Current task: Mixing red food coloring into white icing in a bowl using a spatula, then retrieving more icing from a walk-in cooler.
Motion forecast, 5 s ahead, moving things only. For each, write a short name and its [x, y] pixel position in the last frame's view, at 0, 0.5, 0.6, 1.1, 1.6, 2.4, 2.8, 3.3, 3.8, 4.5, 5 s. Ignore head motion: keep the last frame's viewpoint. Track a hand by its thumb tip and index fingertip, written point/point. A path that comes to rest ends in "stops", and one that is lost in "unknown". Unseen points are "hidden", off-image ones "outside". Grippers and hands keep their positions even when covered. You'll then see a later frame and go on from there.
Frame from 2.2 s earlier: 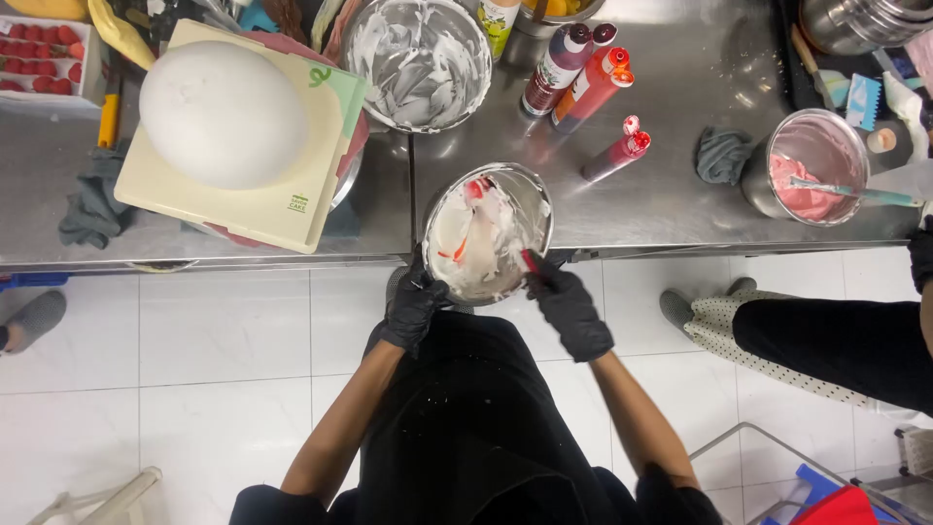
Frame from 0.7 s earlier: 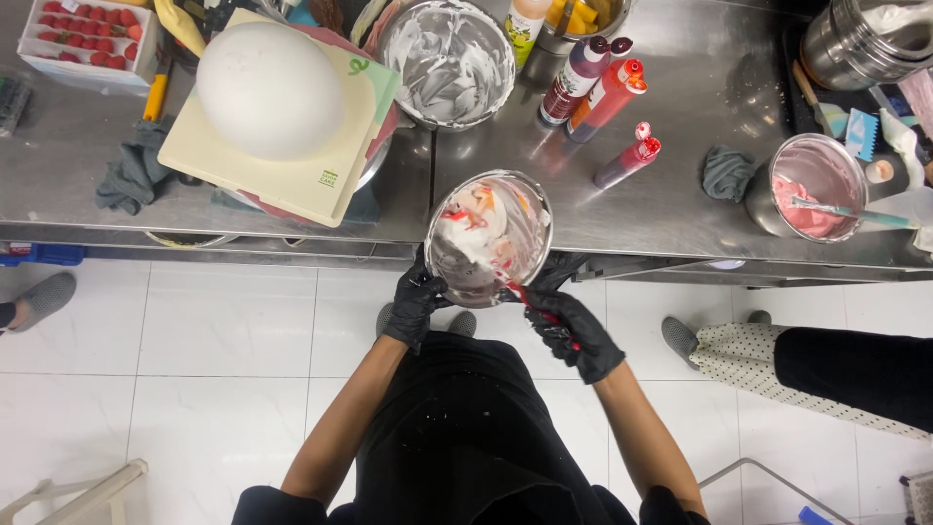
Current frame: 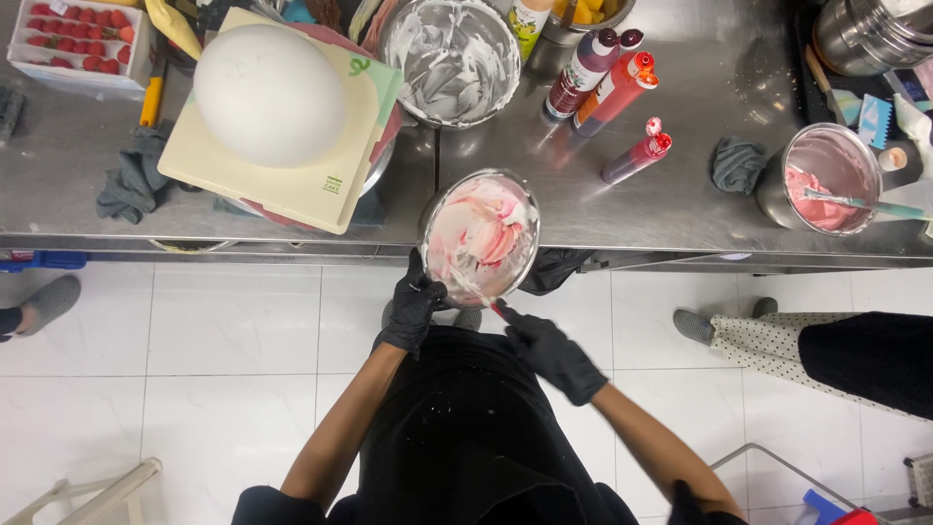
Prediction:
steel bowl of pink icing: [480, 238] [479, 227] [479, 228] [492, 218] [509, 225] [474, 236] [451, 276] [307, 356] outside outside outside
red-handled spatula: [493, 302] [521, 243] [485, 297] [532, 230] [531, 271] [522, 283] [515, 271] [335, 307] outside outside outside
left hand: [441, 286]/[419, 250] [443, 277]/[418, 239] [451, 278]/[427, 243] [450, 265]/[444, 232] [459, 270]/[460, 248] [438, 285]/[421, 249] [419, 325]/[416, 307] [324, 423]/[288, 406] outside outside outside
right hand: [515, 324]/[510, 299] [532, 287]/[529, 279] [521, 317]/[511, 288] [545, 276]/[543, 267] [552, 281]/[540, 287] [535, 310]/[531, 296] [532, 302]/[522, 293] [385, 318]/[380, 313] outside outside outside

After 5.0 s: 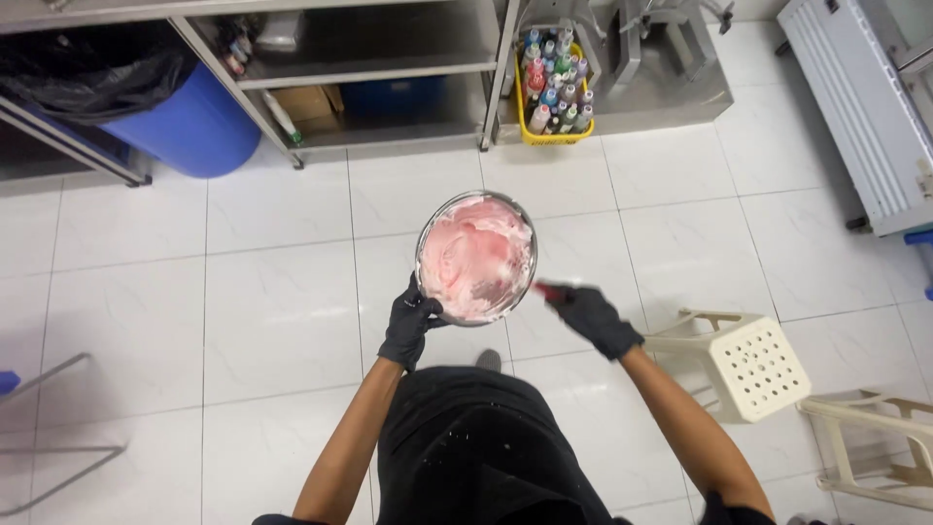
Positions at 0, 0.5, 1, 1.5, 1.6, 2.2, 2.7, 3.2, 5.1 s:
steel bowl of pink icing: [475, 258] [471, 170] [499, 86] [529, 45] [543, 22] [555, 23] [550, 39] [531, 44] hidden
red-handled spatula: [538, 287] [532, 153] [538, 77] [576, 39] [563, 18] outside outside [583, 39] hidden
brown food coloring bottle with white flip cap: [555, 82] [555, 82] [555, 82] [555, 82] [555, 82] [555, 82] [555, 82] [555, 82] outside
left hand: [438, 306]/[435, 278] [444, 218]/[429, 190] [464, 123]/[464, 110] [499, 71]/[495, 67] [521, 49]/[504, 36] [550, 46]/[528, 42] [550, 68]/[543, 63] [523, 74]/[518, 66] unknown
right hand: [540, 312]/[534, 296] [548, 183]/[537, 152] [553, 86]/[549, 93] [585, 59]/[580, 63] [576, 34]/[570, 32] outside outside [609, 46]/[594, 42] outside

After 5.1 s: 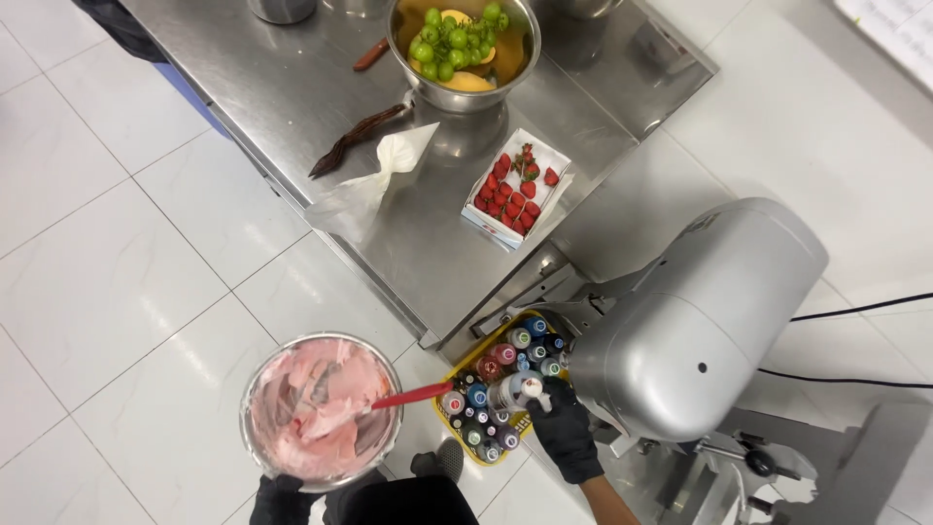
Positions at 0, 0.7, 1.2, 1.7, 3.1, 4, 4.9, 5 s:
steel bowl of pink icing: hidden [228, 303] [217, 280] [261, 299] [246, 261] [231, 273] [207, 296] [227, 287]
red-handled spatula: hidden [322, 300] [276, 328] [306, 351] [286, 315] [256, 229] [290, 307] [259, 266]
brown food coloring bottle with white flip cap: [519, 389] [433, 249] [345, 250] [302, 291] [448, 236] stops
right hand: [528, 402]/[540, 378] [430, 259]/[463, 238] [332, 286]/[362, 213] [290, 344]/[321, 254] [327, 320]/[327, 312] [301, 279]/[281, 261] [299, 321]/[291, 306] [278, 313]/[279, 303]

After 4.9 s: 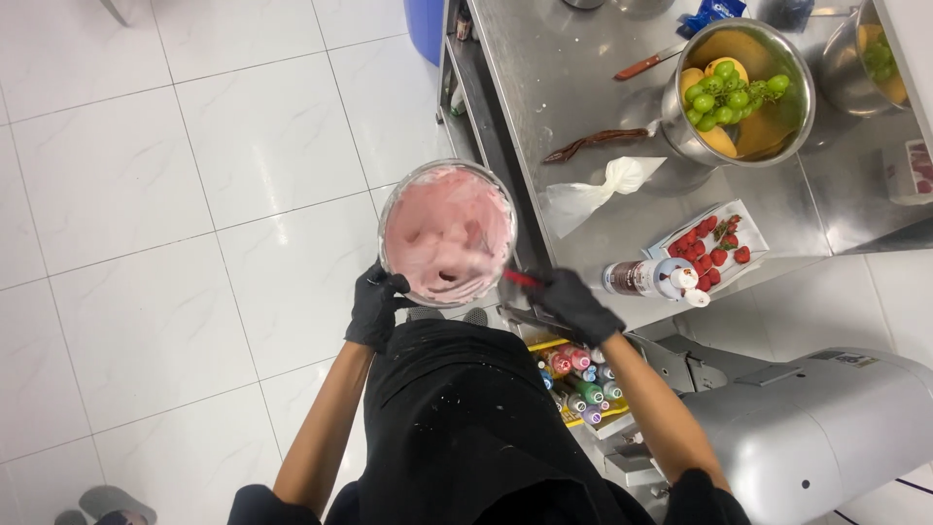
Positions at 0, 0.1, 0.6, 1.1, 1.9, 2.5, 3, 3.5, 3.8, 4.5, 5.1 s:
steel bowl of pink icing: [448, 233] [463, 232] [426, 237] [429, 227] [437, 222] [431, 214] [416, 212] [412, 211] [432, 225] [437, 217] [422, 205]
red-handled spatula: [510, 276] [503, 234] [479, 302] [487, 240] [483, 255] [449, 268] [474, 207] [480, 241] [460, 264] [448, 264] [483, 201]
left hand: [407, 278]/[411, 259] [414, 278]/[417, 263] [389, 281]/[393, 266] [390, 279]/[394, 263] [391, 274]/[395, 261] [389, 273]/[391, 253] [380, 271]/[384, 256] [383, 264]/[383, 246] [390, 276]/[393, 265] [395, 272]/[397, 252] [386, 260]/[389, 243]
right hand: [516, 292]/[508, 274] [504, 278]/[501, 267] [496, 315]/[490, 304] [494, 287]/[484, 269] [504, 276]/[493, 264] [482, 282]/[481, 278] [482, 267]/[472, 254] [494, 268]/[490, 263] [480, 276]/[485, 287] [470, 290]/[467, 282] [497, 243]/[488, 230]

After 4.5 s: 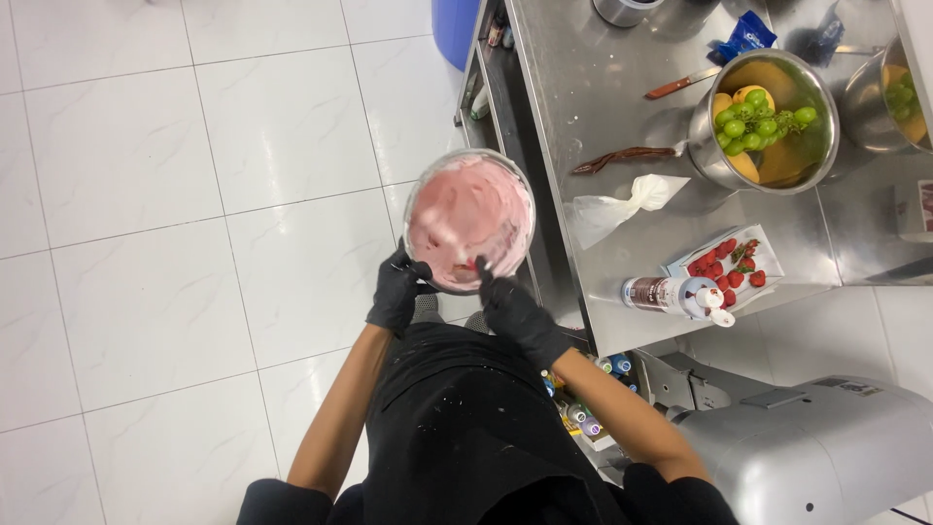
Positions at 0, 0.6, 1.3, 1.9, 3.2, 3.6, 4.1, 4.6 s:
steel bowl of pink icing: [468, 220] [453, 207] [432, 206] [462, 215] [500, 209] [580, 238] [590, 281] [599, 443]
red-handled spatula: [475, 267] [514, 208] [467, 283] [482, 249] [492, 294] [629, 283] [533, 334] [588, 485]
left hand: [422, 271]/[425, 252] [413, 258]/[417, 242] [404, 251]/[404, 233] [415, 261]/[418, 245] [453, 242]/[457, 226] [505, 252]/[516, 238] [518, 267]/[541, 246] [567, 391]/[609, 379]
right hand: [496, 294]/[492, 287] [524, 251]/[516, 237] [478, 290]/[472, 277] [491, 283]/[488, 260] [512, 310]/[504, 292] [606, 323]/[617, 290] [532, 373]/[534, 376] [552, 524]/[590, 496]

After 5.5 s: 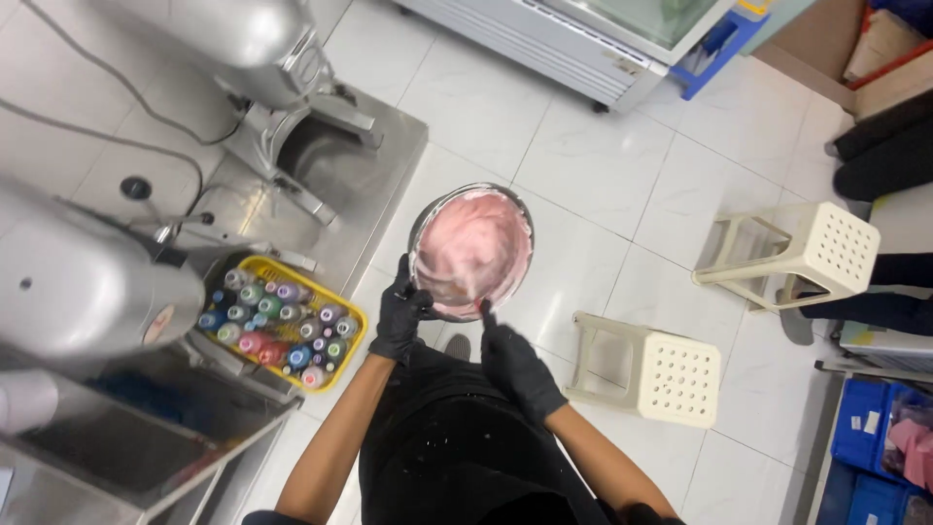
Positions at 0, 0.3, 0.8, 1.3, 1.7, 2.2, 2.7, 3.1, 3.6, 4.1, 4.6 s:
steel bowl of pink icing: [471, 252] [484, 203] [465, 59] outside outside outside outside outside outside outside outside
red-handled spatula: [483, 303] [523, 206] [461, 105] outside outside outside outside outside outside outside outside
glass cooler door: [656, 20] [656, 20] [656, 20] [656, 20] [656, 20] outside outside [733, 35] outside stops
left hand: [424, 292]/[414, 262] [436, 236]/[434, 214] [425, 85]/[427, 65] outside outside outside outside outside outside outside outside
right hand: [497, 337]/[490, 310] [528, 229]/[526, 210] [494, 128]/[489, 95] outside outside outside outside [568, 36]/[586, 43] outside outside outside

